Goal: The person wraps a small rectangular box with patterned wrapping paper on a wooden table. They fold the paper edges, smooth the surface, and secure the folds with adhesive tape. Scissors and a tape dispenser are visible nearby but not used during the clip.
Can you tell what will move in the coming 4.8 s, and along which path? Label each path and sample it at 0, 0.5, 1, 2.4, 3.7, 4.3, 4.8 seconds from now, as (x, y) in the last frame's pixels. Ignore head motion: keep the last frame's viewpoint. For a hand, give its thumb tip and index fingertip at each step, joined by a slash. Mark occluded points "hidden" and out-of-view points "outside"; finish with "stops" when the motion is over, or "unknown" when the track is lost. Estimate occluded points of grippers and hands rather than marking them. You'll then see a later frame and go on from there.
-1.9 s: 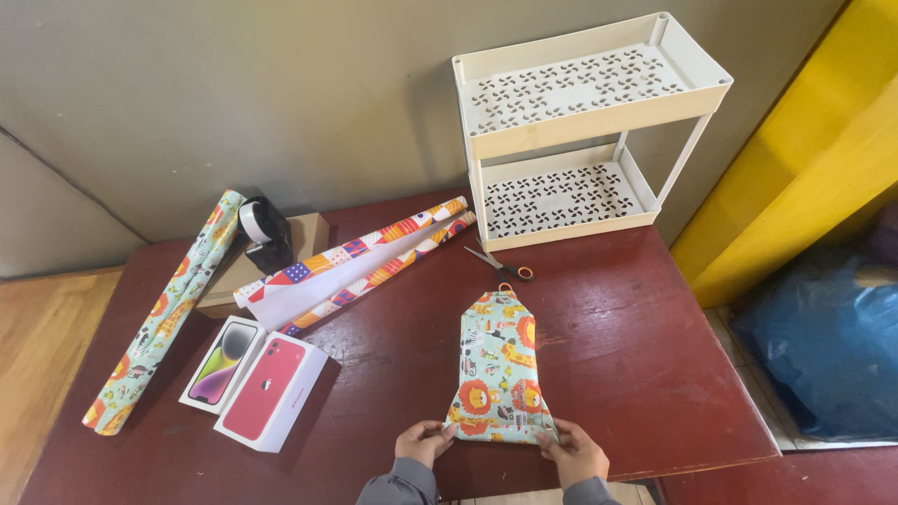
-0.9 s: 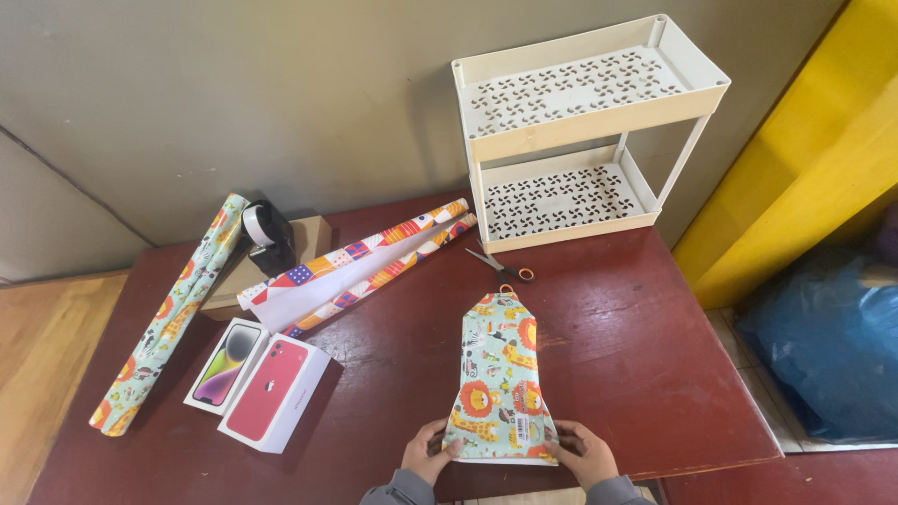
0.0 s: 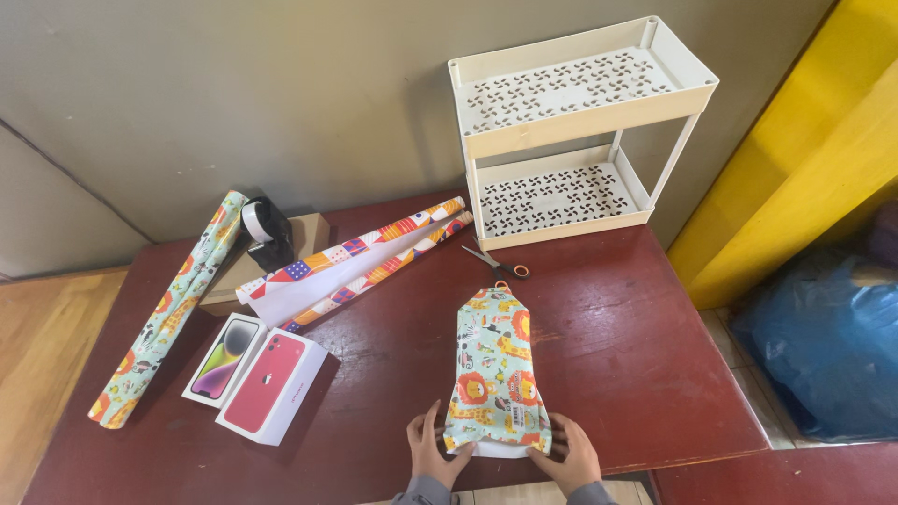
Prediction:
box wrapped in mint animal-print paper: (495, 370) (499, 366) (500, 366) (500, 372) (473, 374) (456, 373) (459, 376)
left hand: (471, 446)/(437, 400) (468, 439)/(467, 427) (476, 453)/(471, 441) (533, 468)/(513, 429) (438, 416)/(441, 411) (380, 384)/(385, 390) (405, 418)/(408, 401)
right hand: (530, 450)/(551, 415) (523, 448)/(520, 420) (536, 448)/(532, 425) (542, 439)/(539, 415) (494, 446)/(496, 427) (470, 420)/(456, 361) (425, 423)/(464, 369)

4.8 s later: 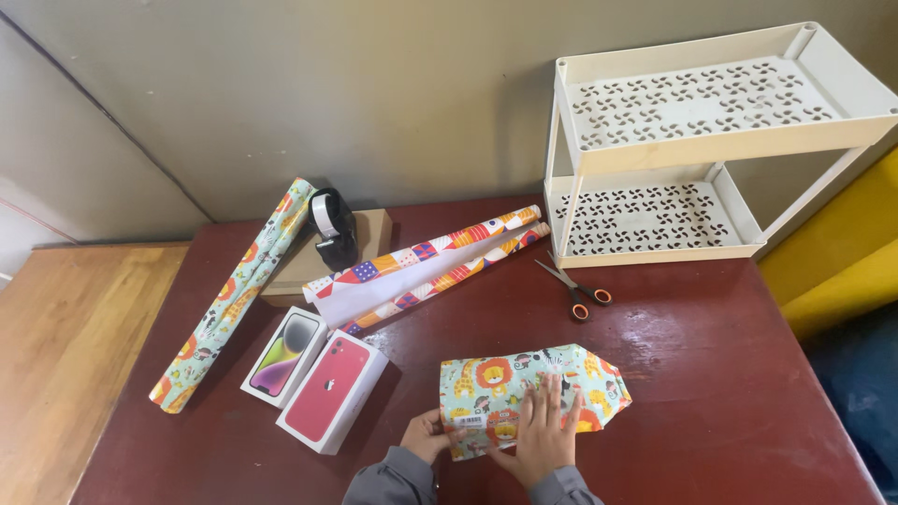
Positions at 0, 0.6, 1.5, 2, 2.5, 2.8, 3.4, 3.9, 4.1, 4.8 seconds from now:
left hand: (464, 434)/(466, 415) (455, 434)/(453, 416) (430, 410)/(429, 389) (472, 443)/(468, 398) (459, 470)/(451, 404) (463, 442)/(457, 408) (446, 443)/(454, 444) (458, 428)/(454, 425) (455, 430)/(456, 428) (451, 427)/(455, 418)
right hand: (493, 448)/(536, 392) (486, 445)/(497, 384) (507, 423)/(499, 387) (493, 452)/(496, 381) (478, 455)/(488, 383) (482, 457)/(491, 383) (485, 429)/(491, 388) (543, 391)/(534, 379) (606, 338)/(594, 329) (662, 149)/(662, 131)

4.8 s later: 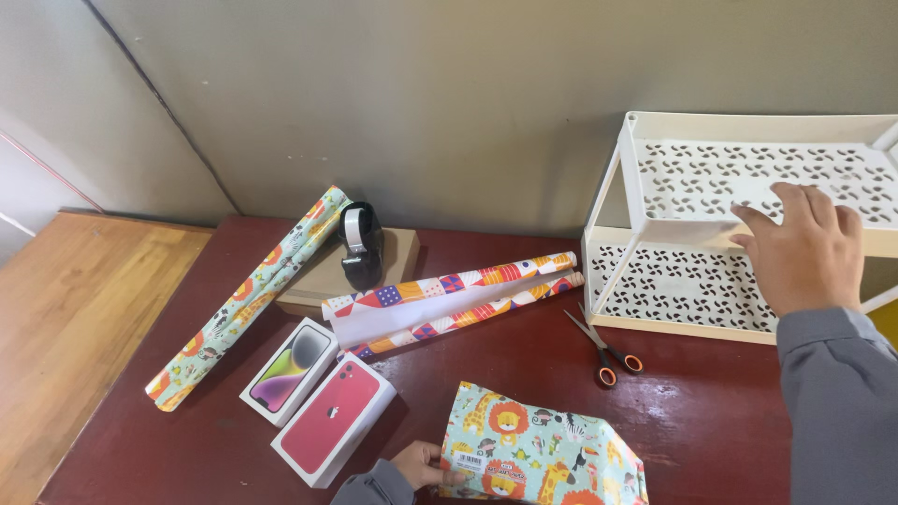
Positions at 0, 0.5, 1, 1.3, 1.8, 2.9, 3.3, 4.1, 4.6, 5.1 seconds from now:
small piece of clear tape: hidden hidden (518, 497) (474, 502) (467, 487) (471, 487) hidden hidden hidden hidden
left hand: (459, 478)/(463, 468) (463, 471)/(467, 466) (455, 467)/(442, 426) (454, 488)/(464, 483) (451, 474)/(462, 482) (455, 485)/(464, 480) (451, 477)/(453, 428) (452, 476)/(453, 439) (454, 480)/(459, 473) (452, 469)/(451, 463)
right hand: (738, 234)/(742, 216) (744, 231)/(748, 229) (529, 498)/outside outside outside/(478, 500) (482, 499)/(480, 500) (477, 491)/outside (504, 500)/outside outside/(541, 417) outside/(518, 437)

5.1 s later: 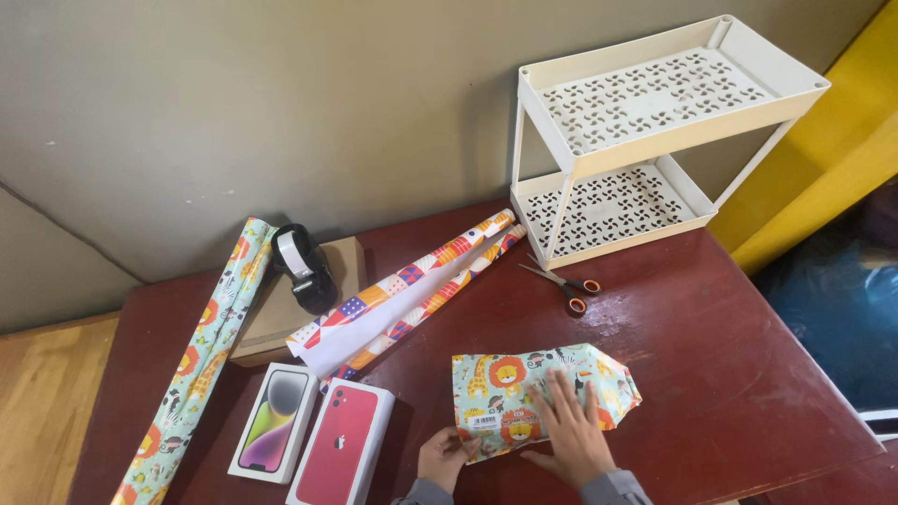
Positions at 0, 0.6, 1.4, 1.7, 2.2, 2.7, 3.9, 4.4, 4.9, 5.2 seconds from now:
box wrapped in mint animal-print paper: (539, 398) (540, 397) (545, 386) stops
left hand: (477, 442)/(474, 438) (464, 441)/(468, 428) (487, 453)/(488, 430) (524, 458)/(512, 424) (523, 455)/(507, 419) (523, 455)/(503, 418) (430, 397)/(455, 367) (486, 409)/(496, 379) (530, 465)/(519, 430) (527, 462)/(504, 420)
right hand: (526, 458)/(531, 386) (503, 438)/(507, 393) (519, 414)/(503, 373) (521, 414)/(503, 373) (524, 420)/(505, 375) (513, 418)/(510, 371) (526, 418)/(515, 373) (523, 412)/(515, 369) stops

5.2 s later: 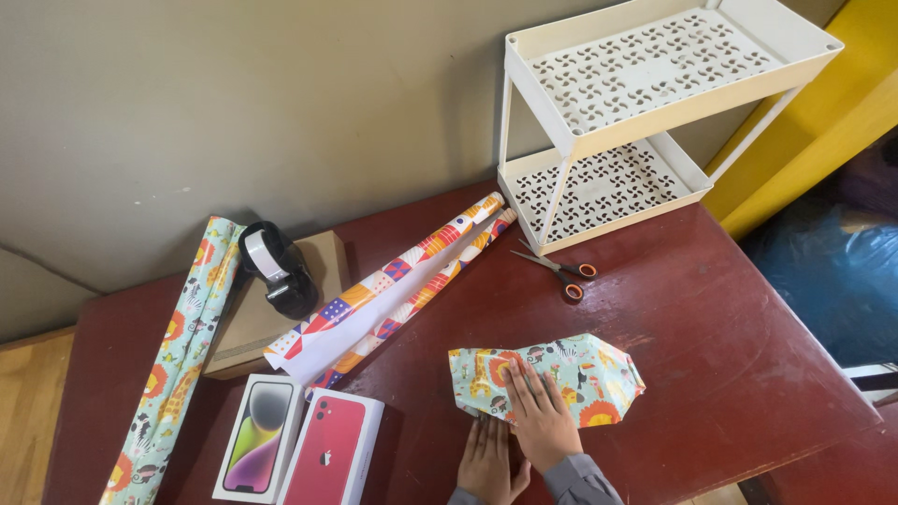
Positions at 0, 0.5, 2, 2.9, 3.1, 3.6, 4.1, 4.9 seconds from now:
box wrapped in mint animal-print paper: (546, 382) (548, 383) (547, 382) (556, 394) (581, 394) (582, 397) (585, 397) (589, 393)
left hand: (525, 459)/(499, 417) (484, 430)/(442, 406) (477, 409)/(485, 382) (450, 419)/(455, 386) (489, 418)/(508, 391) (559, 431)/(593, 394) (579, 450)/(599, 396) (585, 439)/(599, 391)
right hand: (520, 412)/(510, 369) (521, 411)/(510, 369) (522, 417)/(508, 372) (567, 432)/(529, 407) (619, 429)/(566, 421) (603, 437)/(605, 421) (625, 449)/(623, 435) (619, 463)/(637, 446)

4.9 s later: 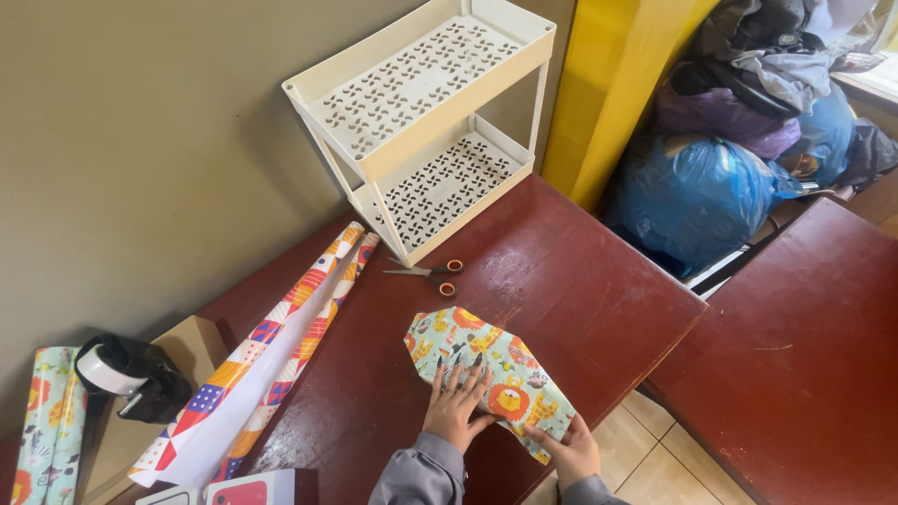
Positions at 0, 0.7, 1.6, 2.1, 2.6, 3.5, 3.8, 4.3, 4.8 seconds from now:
box wrapped in mint animal-print paper: (488, 376) (485, 371) (485, 368) (484, 370) (480, 368) (470, 365) stops
left hand: (495, 420)/(489, 371) (500, 416)/(487, 369) (503, 414)/(487, 369) (502, 413)/(488, 367) (510, 413)/(513, 363) (496, 395)/(507, 364) stops
right hand: (532, 430)/(548, 407) (531, 436)/(548, 408) (540, 425)/(533, 416) (558, 425)/(541, 427) (554, 417)/(543, 409) (541, 407)/(555, 383) (548, 402)/(556, 367) (546, 389)/(541, 365) (551, 383)/(538, 363)

